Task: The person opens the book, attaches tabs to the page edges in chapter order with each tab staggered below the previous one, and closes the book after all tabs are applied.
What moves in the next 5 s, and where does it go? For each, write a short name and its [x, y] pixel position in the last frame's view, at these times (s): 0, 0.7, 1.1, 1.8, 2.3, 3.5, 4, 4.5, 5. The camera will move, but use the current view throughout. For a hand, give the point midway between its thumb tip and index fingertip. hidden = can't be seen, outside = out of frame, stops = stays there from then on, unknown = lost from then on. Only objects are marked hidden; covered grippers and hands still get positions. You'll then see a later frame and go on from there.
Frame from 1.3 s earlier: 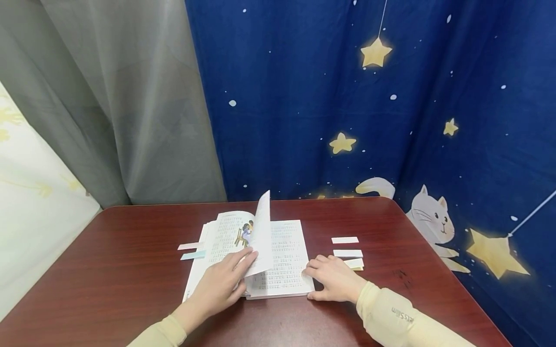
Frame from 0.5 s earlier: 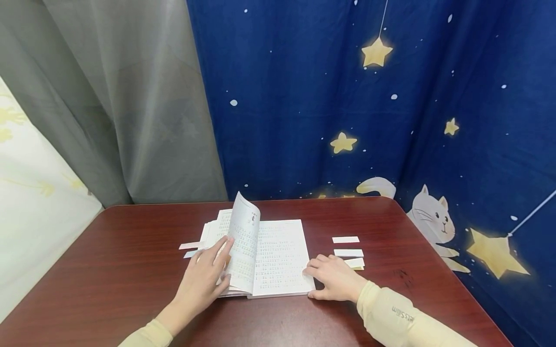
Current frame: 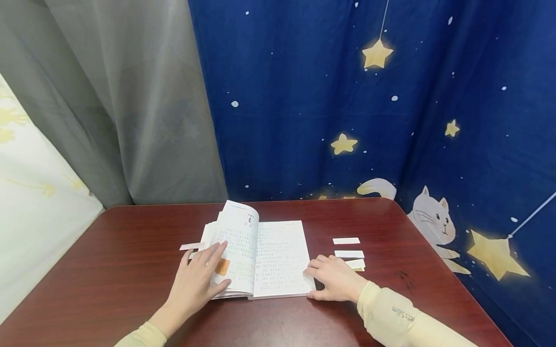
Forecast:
left hand: [222, 265] [237, 277] [226, 278] [221, 278] [219, 278] [218, 282] stops
right hand: [302, 286] [302, 286] [297, 275] [246, 246] [241, 249] [239, 264] [239, 273] [240, 283] [240, 287]

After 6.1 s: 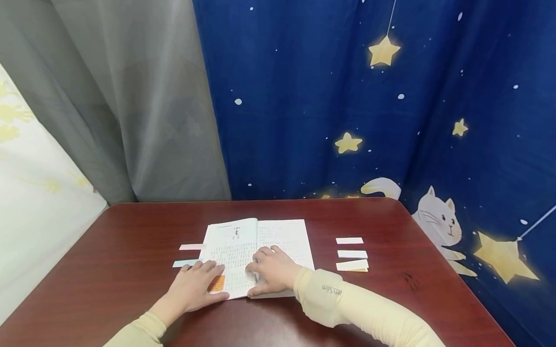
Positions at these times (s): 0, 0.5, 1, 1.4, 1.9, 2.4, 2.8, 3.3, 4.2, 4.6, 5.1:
left hand: [220, 282] [223, 273] [232, 262] [257, 252] [299, 248] [327, 261] [334, 269] stops
right hand: [242, 284] [252, 274] [279, 261] [311, 252] [343, 256] [354, 267] [355, 270] stops

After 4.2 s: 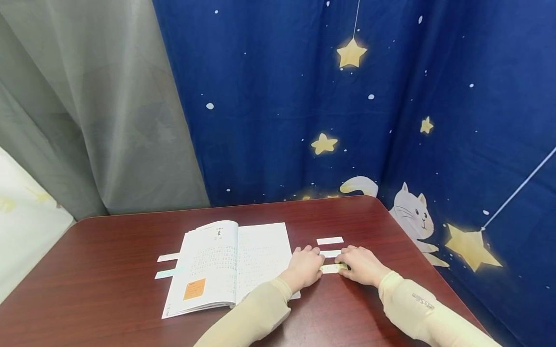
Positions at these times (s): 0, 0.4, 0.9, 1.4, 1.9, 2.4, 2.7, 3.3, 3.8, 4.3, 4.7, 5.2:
yellow sticky tab pad: [333, 269] [332, 270] [332, 270] [332, 270] [332, 270] [327, 259] [323, 257] [315, 257] [313, 257] [307, 252] [304, 253] [304, 258]
left hand: [316, 271] [313, 272] [314, 272] [312, 273] [313, 270] [309, 265] [302, 259] [297, 255] [296, 254] [292, 254] [290, 256] [290, 258]
right hand: [334, 270] [334, 271] [334, 272] [336, 272] [336, 273] [331, 262] [325, 258] [320, 256] [319, 257] [313, 249] stops

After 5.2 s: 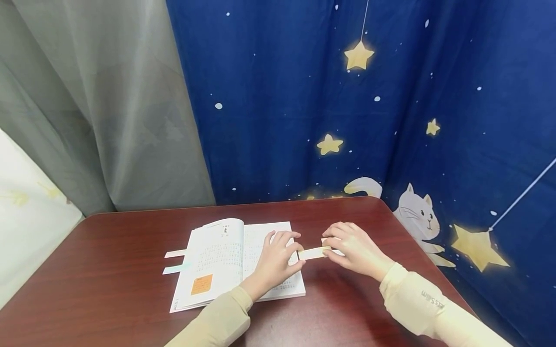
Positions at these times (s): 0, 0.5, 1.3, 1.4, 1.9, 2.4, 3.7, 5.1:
yellow sticky tab pad: [314, 254] [312, 254] [316, 253] [316, 253] [315, 252] [323, 256] [347, 267] [332, 266]
single yellow sticky tab: hidden hidden hidden hidden [315, 249] [321, 244] [348, 243] [324, 240]
right hand: [318, 249] [318, 250] [321, 249] [320, 249] [318, 246] [328, 243] [356, 243] [333, 239]

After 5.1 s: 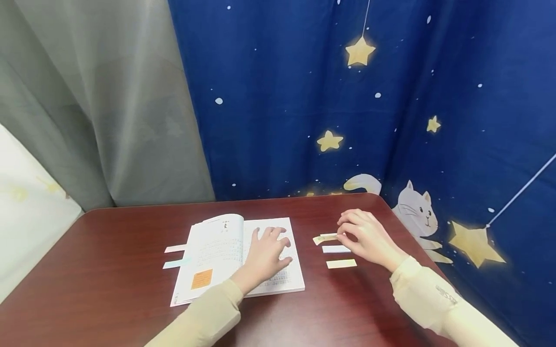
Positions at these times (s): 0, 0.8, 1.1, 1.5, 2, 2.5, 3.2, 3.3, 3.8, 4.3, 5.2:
single yellow sticky tab: [326, 238] [294, 252] [297, 254] [300, 256] [304, 258] [303, 261] [304, 257] [304, 257] [304, 258] [306, 256] [308, 261]
left hand: [286, 254] [271, 250] [280, 255] [285, 258] [291, 264] [291, 274] [290, 275] [291, 275] [291, 275] [291, 277] [284, 276]
right hand: [334, 237] [312, 250] [312, 255] [314, 258] [315, 260] [315, 260] [317, 259] [318, 259] [318, 261] [317, 260] [311, 250]

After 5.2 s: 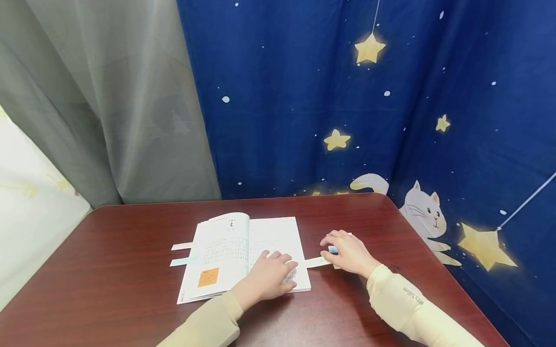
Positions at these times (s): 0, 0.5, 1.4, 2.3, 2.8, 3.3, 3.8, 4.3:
green illustrated paperback book: [248, 254] [248, 254] [248, 255] [263, 253] [273, 247] [277, 252] stops
left hand: [290, 276] [236, 288] [190, 278] [232, 257] [252, 276] [259, 278] [260, 263] [260, 264]
right hand: [317, 251] [301, 255] [287, 283] [280, 267] [294, 263] [301, 256] [281, 261] unknown

